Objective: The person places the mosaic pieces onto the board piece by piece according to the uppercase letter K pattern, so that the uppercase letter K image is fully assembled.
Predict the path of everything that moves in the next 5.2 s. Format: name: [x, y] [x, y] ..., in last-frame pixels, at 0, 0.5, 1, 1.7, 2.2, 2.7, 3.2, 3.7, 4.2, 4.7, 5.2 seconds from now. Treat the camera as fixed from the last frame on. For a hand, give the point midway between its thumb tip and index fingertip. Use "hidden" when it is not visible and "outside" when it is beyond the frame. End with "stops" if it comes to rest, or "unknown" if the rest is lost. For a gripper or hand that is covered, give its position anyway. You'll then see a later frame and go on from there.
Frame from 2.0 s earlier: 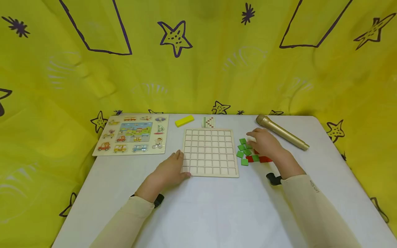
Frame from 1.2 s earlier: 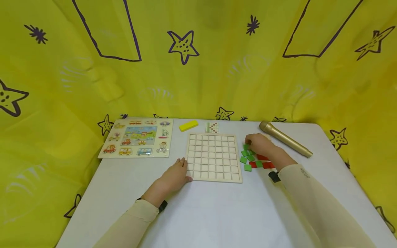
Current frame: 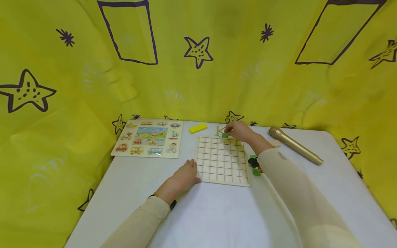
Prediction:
green square mosaic tile: [225, 136] [215, 137] [209, 139] stops
green square mosaic tile: [254, 157] [254, 157] [254, 157] [254, 157] [254, 157] [254, 157] [254, 157] [254, 157] [254, 158] [254, 158] [249, 149]
right hand: [228, 135] [218, 136] [212, 137] [212, 139] [212, 139] [221, 134] [242, 136] [255, 149] [257, 158] [257, 158] [252, 149]

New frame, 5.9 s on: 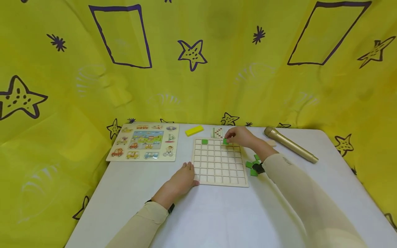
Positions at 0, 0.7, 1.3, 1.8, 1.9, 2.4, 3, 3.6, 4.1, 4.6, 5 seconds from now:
green square mosaic tile: [226, 142] [208, 144] [204, 146] stops
right hand: [228, 141] [212, 143] [206, 145] [206, 145] [206, 145] [207, 145] [224, 144] [241, 146] [255, 150] [261, 156] [260, 156]

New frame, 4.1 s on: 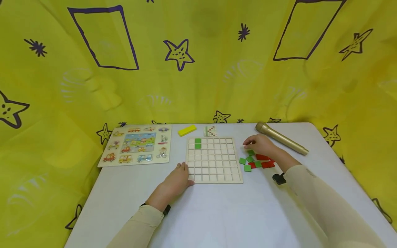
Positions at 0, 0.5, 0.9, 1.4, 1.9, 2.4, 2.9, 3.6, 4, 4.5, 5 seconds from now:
green square mosaic tile: [251, 152] [250, 152] [250, 152] [251, 152] [246, 149] [236, 145] [224, 143] [212, 144] [207, 145] [200, 148] [197, 150]
right hand: [247, 147] [253, 152] [253, 152] [253, 153] [249, 148] [239, 143] [227, 142] [215, 142] [209, 143] [203, 145] [199, 149]

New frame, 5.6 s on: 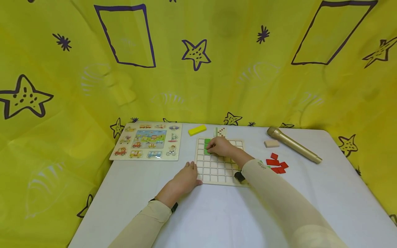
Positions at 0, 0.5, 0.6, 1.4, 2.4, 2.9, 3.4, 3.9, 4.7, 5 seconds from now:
green square mosaic tile: [252, 165] [252, 165] [252, 165] [252, 165] [252, 165] [252, 164] [252, 164] [250, 160] [236, 154] [232, 154]
right hand: [209, 151] [210, 151] [211, 150] [236, 152] [253, 160] [254, 164] [253, 164] [254, 159] [238, 154] [234, 153]

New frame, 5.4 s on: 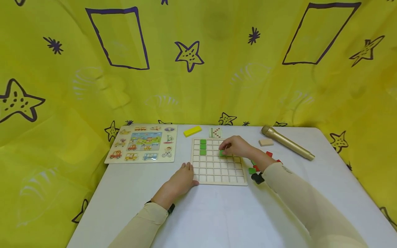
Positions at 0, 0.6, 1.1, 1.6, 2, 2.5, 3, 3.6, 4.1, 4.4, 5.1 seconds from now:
green square mosaic tile: [221, 153] [214, 155] [209, 156] [204, 157] stops
right hand: [224, 152] [216, 153] [211, 155] [206, 156] [204, 156] [204, 158] [208, 156] [222, 156] [232, 159] [238, 162] [246, 166]

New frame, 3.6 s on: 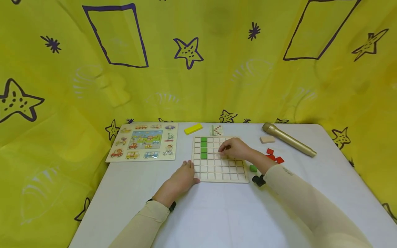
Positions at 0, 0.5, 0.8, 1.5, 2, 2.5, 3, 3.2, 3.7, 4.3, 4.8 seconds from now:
green square mosaic tile: [253, 168] [253, 168] [253, 168] [253, 168] [253, 168] [253, 168] [251, 166] [249, 163] [238, 158] [229, 153] [220, 152]
right hand: [223, 154] [233, 157] [239, 159] [247, 164] [252, 166] [253, 168] [253, 166] [249, 161] [240, 158] [230, 153] [221, 152]

